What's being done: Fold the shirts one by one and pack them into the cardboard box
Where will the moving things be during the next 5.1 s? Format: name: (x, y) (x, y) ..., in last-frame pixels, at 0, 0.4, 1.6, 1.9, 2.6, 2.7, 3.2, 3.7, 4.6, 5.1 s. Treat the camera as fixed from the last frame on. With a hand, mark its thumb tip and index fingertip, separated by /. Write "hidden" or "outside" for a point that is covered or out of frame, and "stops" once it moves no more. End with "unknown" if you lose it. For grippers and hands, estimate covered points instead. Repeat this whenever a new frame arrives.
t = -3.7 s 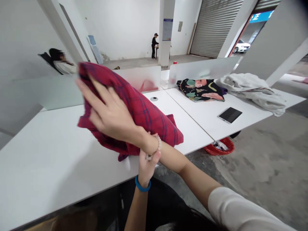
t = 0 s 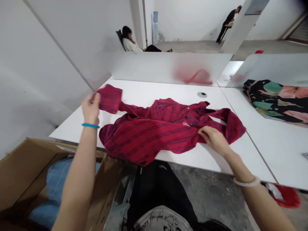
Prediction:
red plaid shirt: (161, 128) (167, 132) (170, 113) (182, 145) (174, 130) (173, 125) (178, 122) (181, 126) (172, 123) (174, 116)
left hand: (87, 93)/(91, 93) (98, 120)/(97, 116) unknown
right hand: (198, 132)/(197, 136) (208, 131)/(206, 131) (267, 85)/(256, 89) (216, 137)/(206, 133) (192, 111)/(191, 106) (191, 106)/(191, 100) (187, 146)/(183, 144) (208, 159)/(199, 155) (195, 86)/(194, 86) (185, 77)/(186, 79)

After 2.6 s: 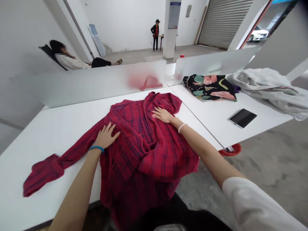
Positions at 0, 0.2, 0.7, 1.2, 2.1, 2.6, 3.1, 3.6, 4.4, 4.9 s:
red plaid shirt: (144, 141) (142, 137) (140, 137) (141, 143) (140, 135) (138, 129) (140, 132) (142, 136) (137, 140) (141, 141)
left hand: (119, 133)/(115, 125) (116, 128)/(112, 122) (124, 148)/(123, 144) (113, 220)/(125, 199) (127, 105)/(129, 106) (129, 94)/(128, 95) (131, 102)/(130, 102) (135, 104)/(134, 103) (138, 131)/(138, 131) (133, 128)/(134, 128)
right hand: (154, 117)/(152, 111) (151, 112)/(150, 107) (156, 157)/(153, 155) (172, 165)/(165, 165) (148, 93)/(147, 93) (136, 88)/(137, 90) (139, 99)/(137, 98) (138, 100)/(138, 98) (134, 126)/(134, 128) (146, 169)/(148, 167)

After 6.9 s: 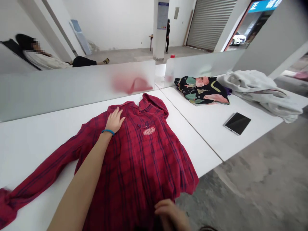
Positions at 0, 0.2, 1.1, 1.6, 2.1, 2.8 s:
red plaid shirt: (135, 157) (133, 157) (137, 162) (131, 151) (136, 153) (133, 162)
left hand: (124, 118)/(122, 112) (123, 119)/(117, 109) (123, 120)/(115, 113) (115, 111)/(108, 105) (116, 147)/(118, 137) outside
right hand: (171, 208)/(164, 208) (198, 187)/(199, 184) (213, 171)/(209, 163) (210, 155)/(211, 147) (202, 159)/(199, 154) (190, 194)/(187, 190)

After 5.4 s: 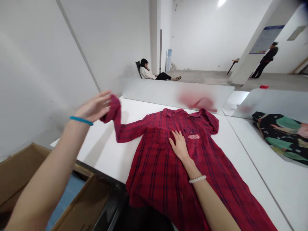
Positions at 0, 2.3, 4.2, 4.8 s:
red plaid shirt: (173, 160) (165, 153) (170, 140) (164, 148)
left hand: (106, 99)/(110, 98) (142, 130)/(141, 131) (187, 140)/(190, 137) (189, 146)/(191, 138)
right hand: (170, 138)/(172, 132) (194, 122)/(192, 121) outside outside

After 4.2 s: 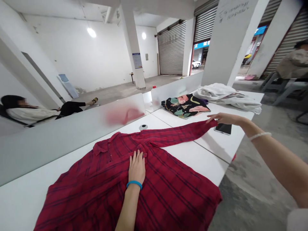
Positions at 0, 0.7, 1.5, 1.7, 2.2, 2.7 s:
red plaid shirt: (128, 180) (128, 199) (125, 212) (124, 213) (123, 215) (127, 204)
left hand: (143, 159)/(143, 153) (148, 164)/(144, 155) (76, 182)/(95, 167) (84, 175)/(89, 166) (56, 190)/(69, 169) (72, 193)/(61, 189)
right hand: (218, 123)/(211, 123) (210, 109)/(207, 110) (119, 200)/(115, 203) (124, 201)/(119, 200) (99, 203)/(100, 204) (143, 149)/(138, 148)

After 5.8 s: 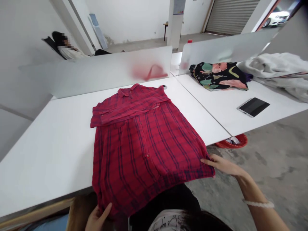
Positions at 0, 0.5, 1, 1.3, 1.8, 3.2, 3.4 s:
red plaid shirt: (142, 141) (150, 150) (137, 129) (135, 121) (139, 131) (143, 138) (143, 138)
right hand: (200, 159)/(209, 170) (248, 189)/(239, 186) (182, 91)/(174, 96) (154, 106)/(156, 100) (161, 113)/(162, 106) (211, 144)/(206, 154) (189, 152)/(180, 163)

